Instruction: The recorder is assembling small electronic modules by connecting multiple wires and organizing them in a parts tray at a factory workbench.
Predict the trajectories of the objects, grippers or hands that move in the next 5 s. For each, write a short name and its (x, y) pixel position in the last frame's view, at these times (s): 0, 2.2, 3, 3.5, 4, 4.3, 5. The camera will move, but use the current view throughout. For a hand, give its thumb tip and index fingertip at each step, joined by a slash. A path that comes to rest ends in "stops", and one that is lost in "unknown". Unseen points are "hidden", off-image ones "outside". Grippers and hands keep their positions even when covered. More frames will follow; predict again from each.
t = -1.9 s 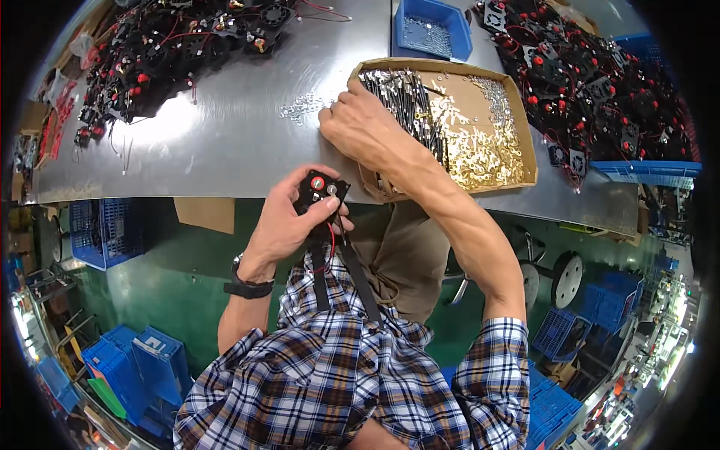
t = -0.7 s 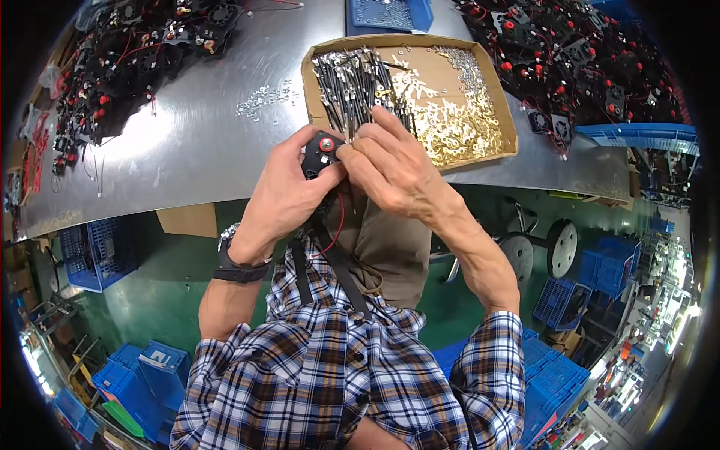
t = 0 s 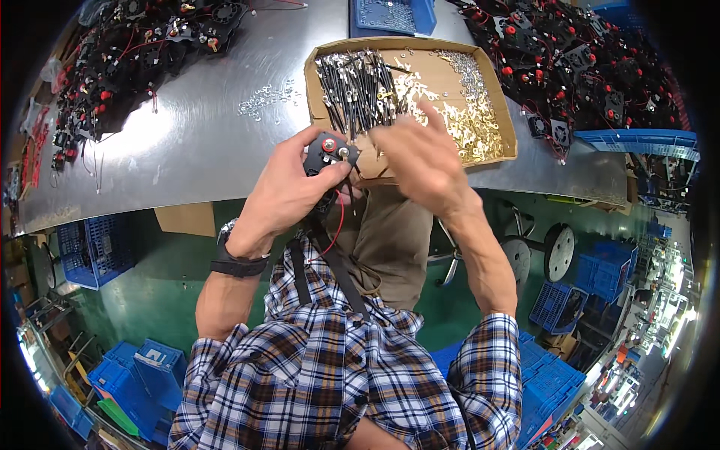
black fan module with red terminal: (328, 157) (355, 155) stops
left hand: (345, 163)/(345, 149) (374, 165)/(375, 150) (372, 164)/(371, 145) (372, 164)/(373, 146) (367, 169)/(371, 147) (374, 169)/(373, 148) (374, 165)/(375, 151)
right hand: (391, 147)/(381, 133) (390, 151)/(384, 144) (381, 155)/(381, 152) (382, 153)/(384, 153) (372, 162)/(378, 147) (376, 168)/(380, 153) (380, 100)/(379, 94)

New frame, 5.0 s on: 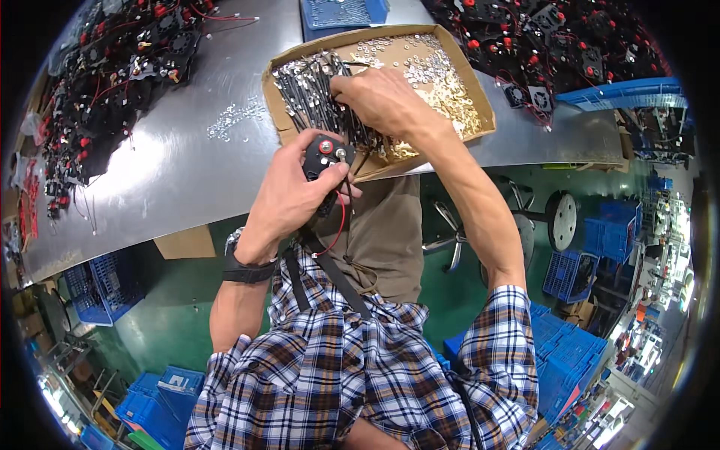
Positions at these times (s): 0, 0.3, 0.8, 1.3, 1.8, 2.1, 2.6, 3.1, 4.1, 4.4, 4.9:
black fan module with red terminal: (326, 159) (326, 158) (320, 158) (320, 158) (327, 159) (328, 158) (323, 159) (320, 159) (321, 152) (267, 137) hidden
left hand: (344, 163)/(344, 148) (345, 161)/(344, 147) (342, 160)/(336, 142) (331, 157)/(334, 139) (333, 156)/(341, 140) (336, 156)/(342, 142) (335, 158)/(335, 142) (337, 158)/(336, 143) (333, 155)/(336, 139) (275, 121)/(270, 101) (149, 110)/(132, 97)
right hand: (344, 97)/(343, 90) (352, 93)/(352, 89) (331, 137)/(336, 144) (341, 131)/(343, 136) (396, 59)/(402, 60) (349, 116)/(349, 114) (333, 136)/(342, 139) (339, 151)/(334, 140) (338, 174)/(337, 127) (419, 147)/(414, 113) (494, 112)/(505, 101)

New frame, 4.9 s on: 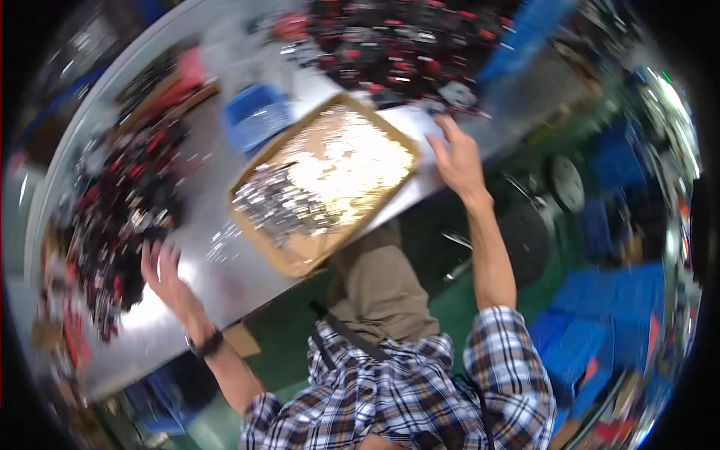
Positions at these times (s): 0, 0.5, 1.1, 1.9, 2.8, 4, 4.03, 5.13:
black fan module with red terminal: (457, 96) (457, 96) (443, 93) (303, 297) (307, 276) (276, 269) (275, 270) (256, 291)
short black wire with ring terminal: hidden hidden hidden hidden hidden (311, 224) (310, 225) (284, 286)
left hand: (165, 245)/(149, 236) (206, 263)/(205, 253) (294, 226)/(297, 211) (315, 298)/(309, 265) (318, 274)/(312, 246) (286, 262)/(277, 242) (285, 260)/(276, 240) (266, 280)/(258, 270)
right hand: (430, 142)/(437, 125) (453, 102)/(467, 99) (431, 102)/(431, 100) (330, 165)/(324, 158) (323, 150)/(321, 151) (297, 215)/(300, 210) (298, 214)/(300, 209) (295, 267)/(289, 258)

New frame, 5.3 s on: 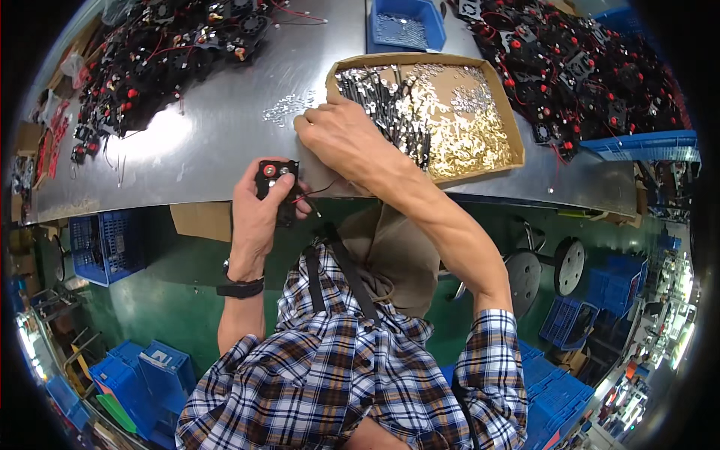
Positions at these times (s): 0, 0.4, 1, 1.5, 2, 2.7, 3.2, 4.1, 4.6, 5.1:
black fan module with red terminal: (278, 182) (284, 179) (315, 167) (334, 169) (367, 165) (369, 164) (364, 164) (363, 162) (369, 164) (369, 166)
short black wire with ring terminal: (309, 199) (311, 197) (342, 190) (357, 193) (387, 193) stops
left hand: (291, 173)/(288, 165) (299, 173)/(298, 165) (333, 168)/(333, 158) (351, 170)/(351, 162) (385, 166)/(384, 158) (386, 168)/(384, 161) (386, 169)/(384, 161) (384, 175)/(385, 161) stops
right hand: (312, 137)/(311, 130) (307, 145)/(309, 143) (342, 164)/(343, 160) (395, 148)/(393, 143) (454, 102)/(453, 93) (411, 125)/(413, 124) (389, 157)/(393, 158) (379, 165)/(397, 167) (438, 115)/(437, 107) (435, 106)/(433, 99)

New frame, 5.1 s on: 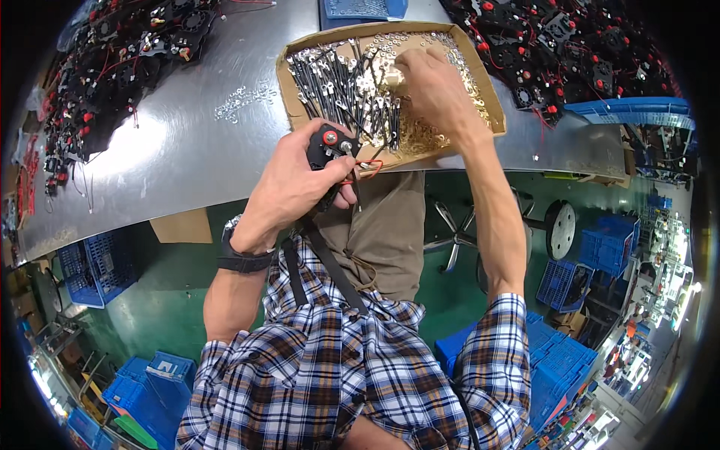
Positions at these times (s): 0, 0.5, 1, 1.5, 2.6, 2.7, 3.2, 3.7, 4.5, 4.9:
right hand: (403, 76)/(399, 68) (356, 148)/(340, 138) (393, 79)/(386, 69) (390, 48)/(395, 49) (347, 133)/(354, 133) (346, 129)/(353, 130) (355, 137)/(355, 131) (360, 143)/(354, 131) (358, 144)/(373, 144) (338, 147)/(349, 134)

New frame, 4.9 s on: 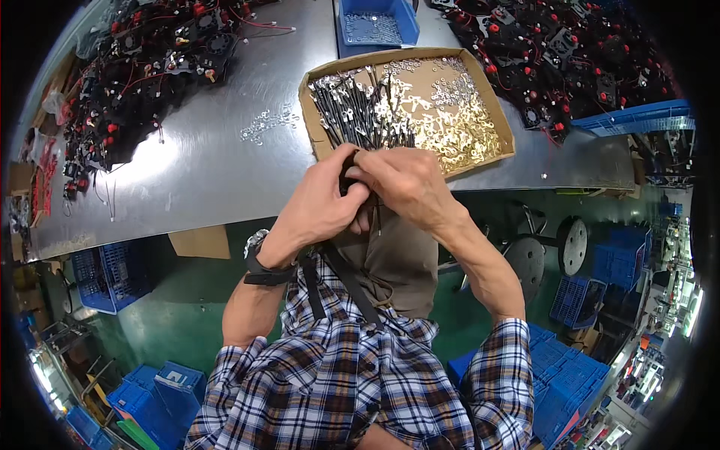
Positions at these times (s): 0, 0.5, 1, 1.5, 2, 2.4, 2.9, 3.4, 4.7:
black fan module with red terminal: (351, 174) (350, 172) (136, 30) hidden hidden hidden hidden hidden hidden
black fan module with red terminal: hidden hidden hidden (534, 92) (351, 179) (308, 180) (324, 169) (301, 179) (263, 173)
short black wire with ring terminal: hidden hidden hidden hidden hidden (371, 148) (353, 171) (328, 180) (293, 185)
left hand: (363, 185)/(369, 166) (360, 183)/(363, 164) (151, 36)/(135, 16) (243, 94)/(236, 71) (366, 196)/(375, 156) (325, 177)/(322, 152) (344, 172)/(339, 146) (318, 176)/(311, 159) (278, 167)/(275, 159)
right hand: (356, 171)/(367, 159) (360, 198)/(369, 156) (516, 104)/(531, 100) (524, 89)/(534, 92) (392, 179)/(387, 146) (371, 145)/(385, 148) (362, 185)/(373, 172) (346, 191)/(349, 179) (295, 114)/(300, 111)

